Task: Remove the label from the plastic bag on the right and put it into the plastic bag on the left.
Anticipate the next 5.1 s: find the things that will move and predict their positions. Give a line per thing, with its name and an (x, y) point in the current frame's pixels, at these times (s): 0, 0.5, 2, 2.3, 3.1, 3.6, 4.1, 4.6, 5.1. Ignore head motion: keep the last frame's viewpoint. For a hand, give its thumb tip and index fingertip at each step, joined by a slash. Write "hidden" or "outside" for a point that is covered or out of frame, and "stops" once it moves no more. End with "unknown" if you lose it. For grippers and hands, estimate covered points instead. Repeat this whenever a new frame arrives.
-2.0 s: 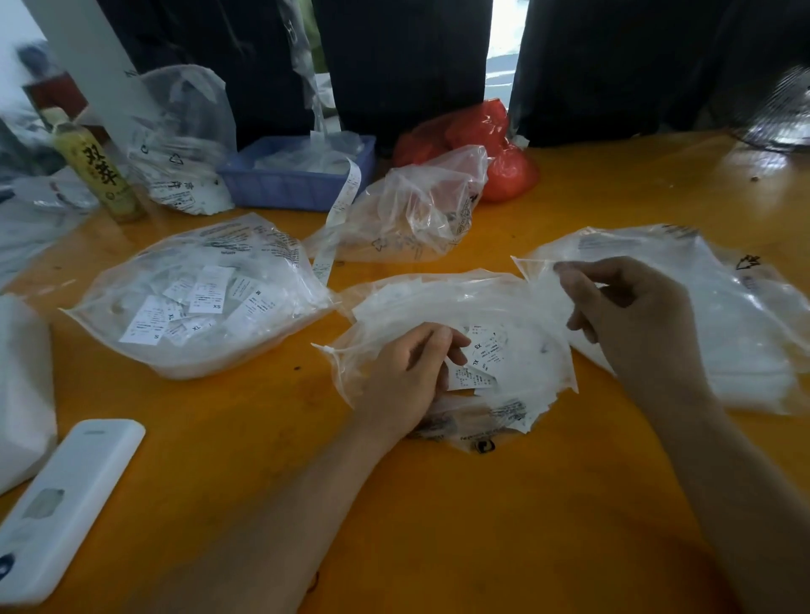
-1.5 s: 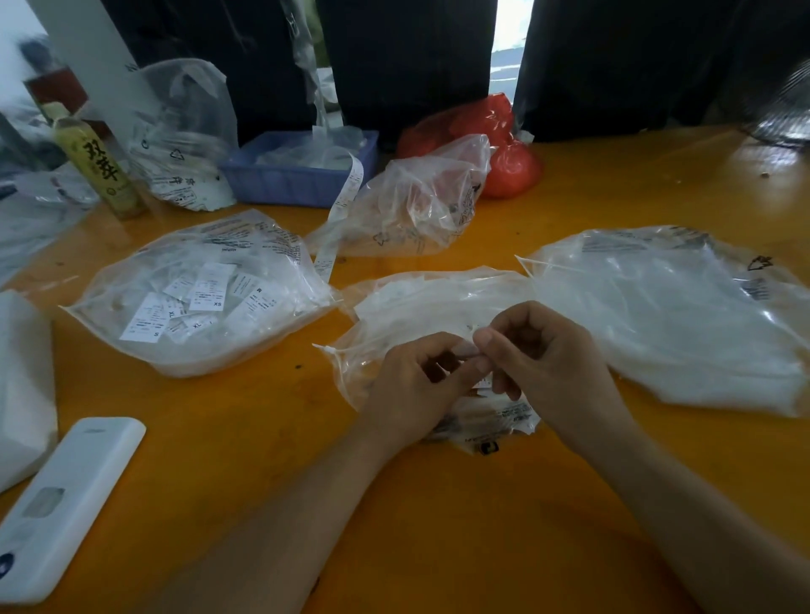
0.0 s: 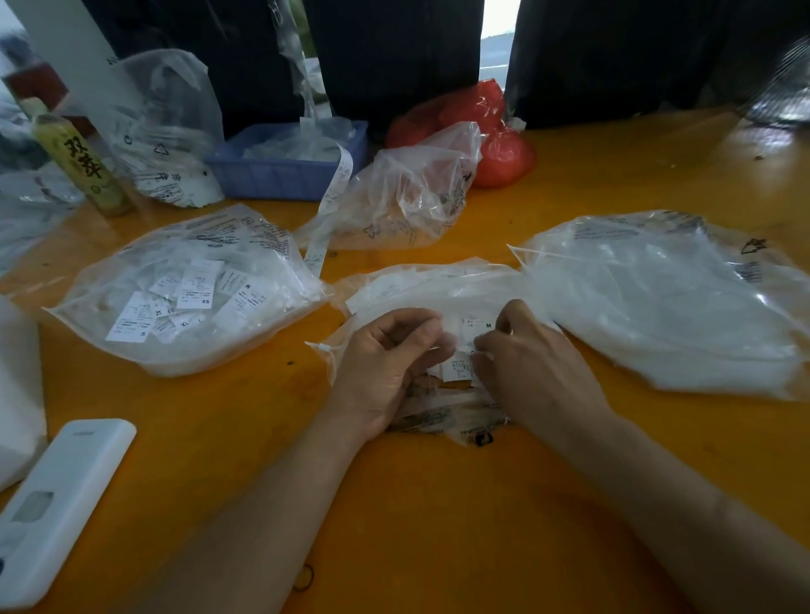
white printed label: hidden hidden (491, 304) (499, 284) (499, 311) (495, 321) (500, 322) (483, 336) (456, 352)
small clear plastic pouch: (448, 332) (437, 323) (432, 314) (453, 323) (462, 330) (464, 333) (462, 338) (460, 346) (456, 349)
left hand: (438, 328)/(442, 316) (427, 319)/(429, 311) (418, 317)/(427, 304) (435, 322)/(449, 311) (447, 330)/(457, 318) (445, 325)/(462, 324) stops
right hand: (472, 348)/(480, 342) (481, 327)/(480, 325) (491, 324)/(502, 319) (506, 304)/(531, 262) (498, 322)/(497, 310) (503, 328)/(499, 325) (505, 328)/(502, 329) (489, 334)/(490, 331) (471, 350)/(462, 317)

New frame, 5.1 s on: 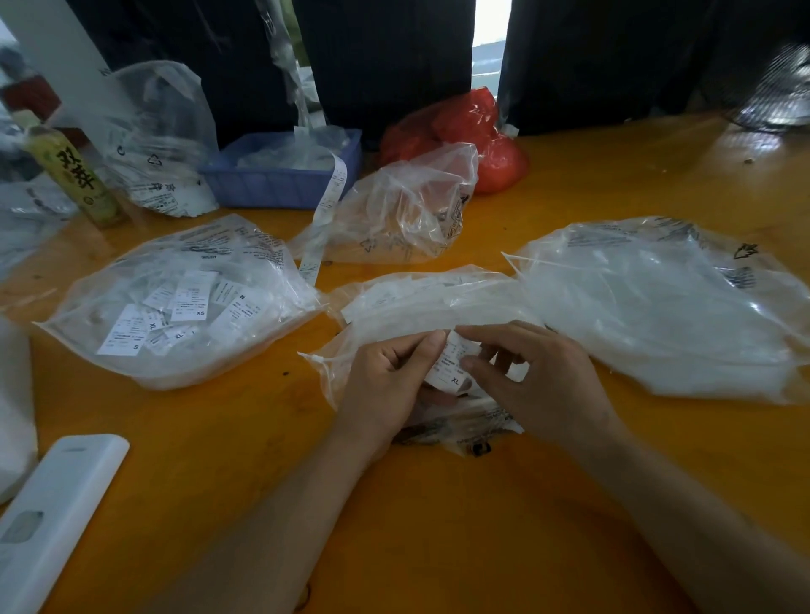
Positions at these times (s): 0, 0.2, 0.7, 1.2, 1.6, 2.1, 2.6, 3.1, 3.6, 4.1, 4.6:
white printed label: (452, 362) (461, 345) (457, 341) (239, 300) (218, 302) (187, 305) stops
small clear plastic pouch: (452, 360) (461, 345) (460, 340) (242, 300) (220, 301) (189, 302) stops
white printed label: hidden hidden hidden hidden hidden (464, 355) (442, 333) (448, 332) (448, 334) (452, 330) (463, 349)
small clear plastic pouch: hidden hidden hidden hidden hidden hidden hidden hidden (613, 284) (484, 311) (466, 345)
left hand: (438, 331)/(459, 332) (453, 342)/(455, 322) (453, 344)/(447, 320) (217, 300)/(222, 285) (227, 279)/(203, 282) (454, 334)/(459, 328) (430, 344)/(445, 312) (434, 348)/(461, 342) (435, 348)/(460, 343) (441, 336)/(472, 343) (474, 359)/(472, 364)
right hand: (467, 359)/(458, 326) (484, 341)/(480, 324) (485, 337)/(483, 330) (495, 334)/(494, 324) (468, 374)/(458, 342) (479, 350)/(475, 343) (628, 301)/(636, 298) (642, 300)/(664, 263) (629, 273)/(627, 279) (508, 309)/(491, 319) (490, 316)/(480, 332)

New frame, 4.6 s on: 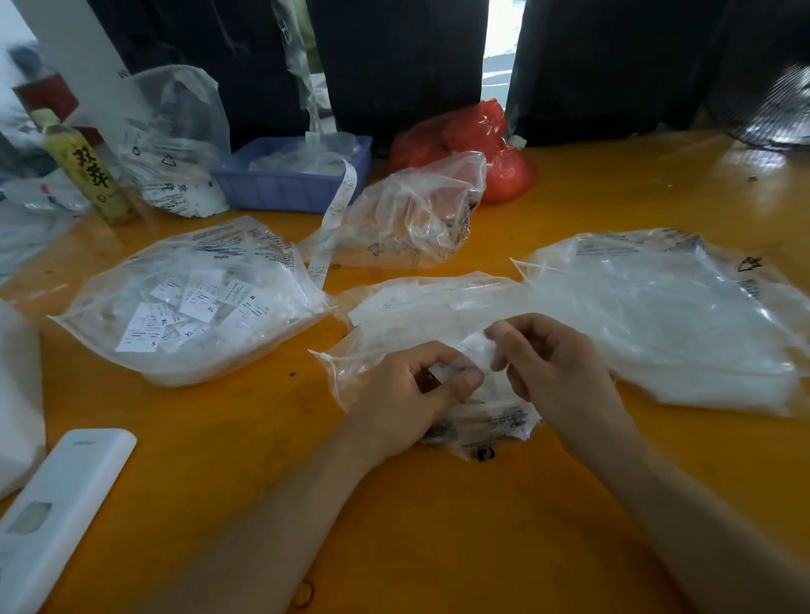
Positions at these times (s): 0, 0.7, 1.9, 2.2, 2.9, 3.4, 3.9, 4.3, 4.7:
white printed label: (471, 354) (511, 318) (504, 327) (500, 329) (489, 341) (477, 355) (473, 349) (299, 281) (264, 289)
small clear plastic pouch: (473, 351) (473, 326) (471, 339) (470, 340) (468, 349) (475, 353) (477, 345) (303, 278) (267, 286)
left hand: (482, 365)/(479, 370) (448, 346)/(440, 323) (451, 342)/(458, 330) (449, 338)/(456, 330) (450, 341)/(459, 337) (456, 346)/(463, 333) (457, 351)/(452, 330) (275, 286)/(280, 263) (234, 292)/(208, 296)
right hand: (498, 323)/(487, 339) (522, 319)/(523, 319) (510, 328)/(514, 319) (511, 329)/(513, 319) (506, 337)/(505, 328) (499, 340)/(498, 330) (506, 335)/(510, 319) (503, 341)/(503, 328) (483, 367)/(474, 358)

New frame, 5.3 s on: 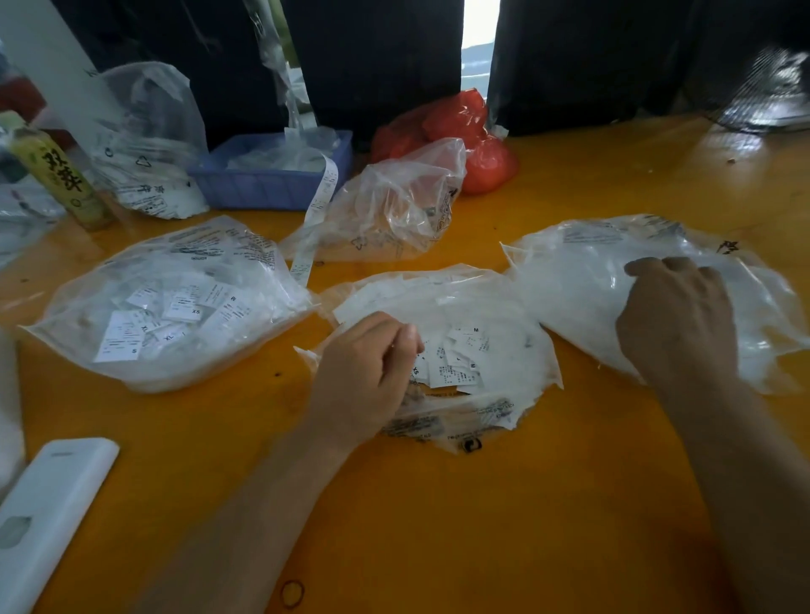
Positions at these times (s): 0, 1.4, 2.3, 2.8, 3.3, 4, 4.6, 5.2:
left hand: (406, 321)/(415, 347) (457, 351)/(451, 319) (421, 331)/(432, 327) (432, 333)/(435, 332) (427, 333)/(423, 330) (452, 350)/(430, 320) (449, 365)/(439, 339) (424, 339)/(423, 346)
right hand: (655, 307)/(637, 273) (463, 334)/(461, 315) (467, 335)/(461, 331) (455, 347)/(464, 342) (468, 325)/(471, 316) (464, 334)/(470, 341) (462, 339)/(459, 342) (481, 317)/(486, 316)

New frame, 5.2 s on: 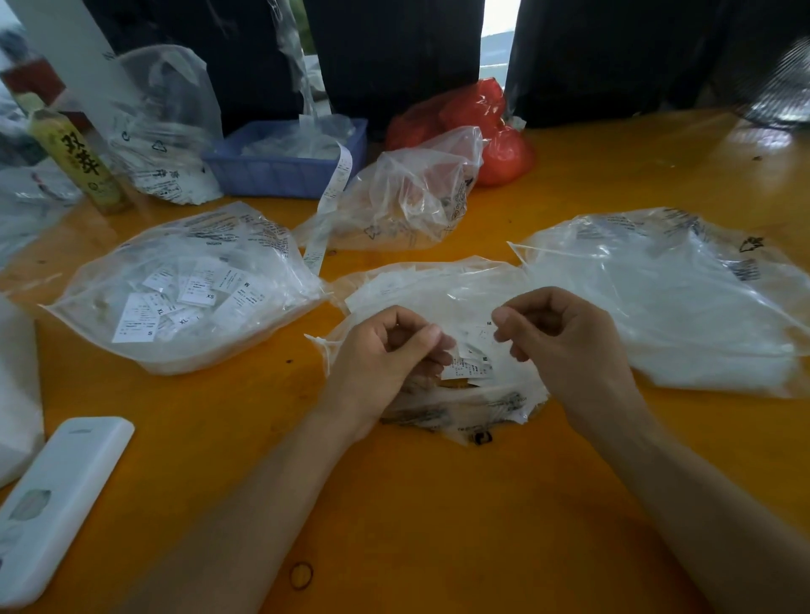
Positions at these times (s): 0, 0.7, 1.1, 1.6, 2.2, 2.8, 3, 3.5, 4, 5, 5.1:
small clear plastic pouch: (468, 329) (470, 337) (463, 330) (457, 341) (457, 346) (454, 351) (451, 353) (458, 354) (457, 360) (429, 324) (429, 323)
left hand: (437, 330)/(436, 337) (461, 347)/(457, 342) (448, 336)/(445, 332) (447, 326)/(449, 324) (449, 327)/(461, 326) (450, 336)/(452, 339) (446, 335)/(449, 338) (453, 342)/(456, 343) (460, 344)/(458, 346) (416, 315)/(429, 312) (416, 314)/(430, 311)
right hand: (496, 310)/(501, 309) (489, 312)/(497, 315) (490, 314)/(490, 306) (462, 347)/(476, 335) (467, 348)/(472, 337) (463, 356)/(478, 355) (459, 359)/(477, 361) (463, 347)/(476, 325) (460, 347)/(462, 350) (470, 349)/(488, 325) (470, 342)/(487, 313)

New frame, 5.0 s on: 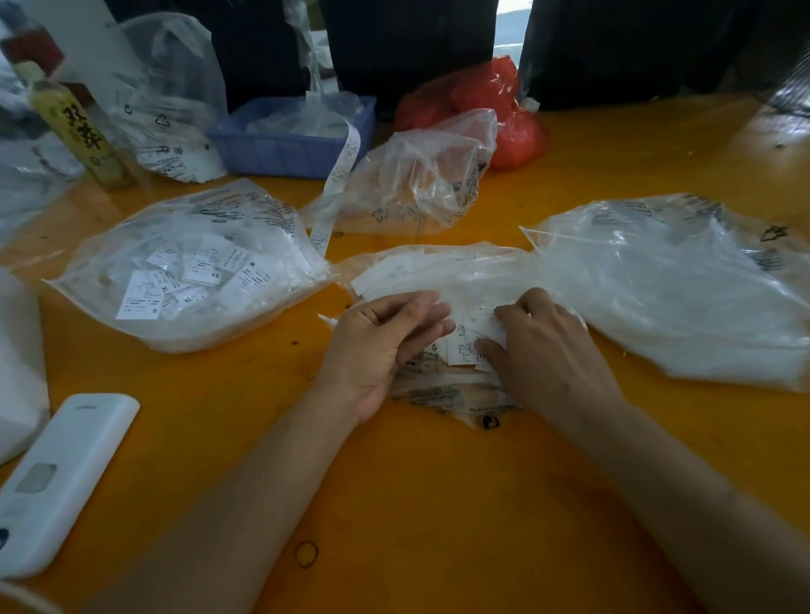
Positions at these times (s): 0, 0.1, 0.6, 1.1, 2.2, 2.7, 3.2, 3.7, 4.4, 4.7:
small clear plastic pouch: (439, 308) (440, 306) (443, 310) (443, 306) (451, 311) (456, 313) (461, 320) (464, 324) (469, 315) (439, 326)
white printed label: hidden hidden hidden (492, 317) (494, 298) (481, 313) (482, 313) (474, 324) (467, 316) (434, 326)
left hand: (427, 298)/(439, 295) (426, 297)/(441, 295) (434, 307)/(438, 296) (428, 305)/(437, 297) (440, 314)/(447, 299) (442, 314)/(446, 300) (461, 324)/(456, 306) (457, 325)/(453, 307) (457, 320)/(450, 298) (461, 318)/(454, 300)
right hand: (480, 335)/(498, 310) (480, 327)/(497, 298) (475, 339)/(483, 303) (497, 301)/(492, 310) (507, 298)/(511, 292) (493, 313)/(498, 302) (494, 312)/(501, 303) (483, 324)/(488, 313) (492, 310)/(502, 302) (466, 335)/(464, 325)

